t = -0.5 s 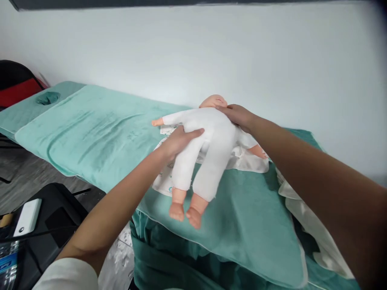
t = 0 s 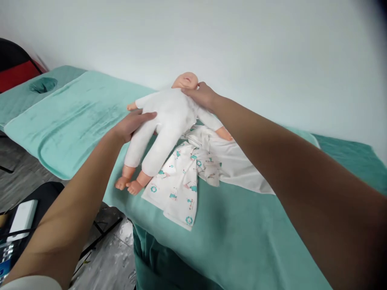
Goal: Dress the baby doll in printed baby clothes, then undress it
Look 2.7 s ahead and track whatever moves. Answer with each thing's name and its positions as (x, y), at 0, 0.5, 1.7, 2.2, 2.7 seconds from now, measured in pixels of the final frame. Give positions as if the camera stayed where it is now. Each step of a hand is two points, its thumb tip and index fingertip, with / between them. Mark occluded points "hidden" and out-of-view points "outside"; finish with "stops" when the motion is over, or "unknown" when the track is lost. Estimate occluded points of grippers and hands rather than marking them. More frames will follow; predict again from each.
baby doll with white cloth body: (168, 115) (156, 113) (153, 119) stops
white printed baby pants: (180, 180) (180, 180) (285, 187) (185, 180) hidden
white baby wrap top: (233, 161) (233, 161) (340, 254) (183, 212) hidden
left hand: (159, 114)/(157, 115) (142, 113)/(138, 114) (354, 241)/(381, 219) (183, 238)/(178, 207) unknown
right hand: (181, 90)/(190, 86) (208, 96)/(203, 113) (386, 275)/(333, 217) (184, 272)/(169, 221) (220, 214)/(213, 204)

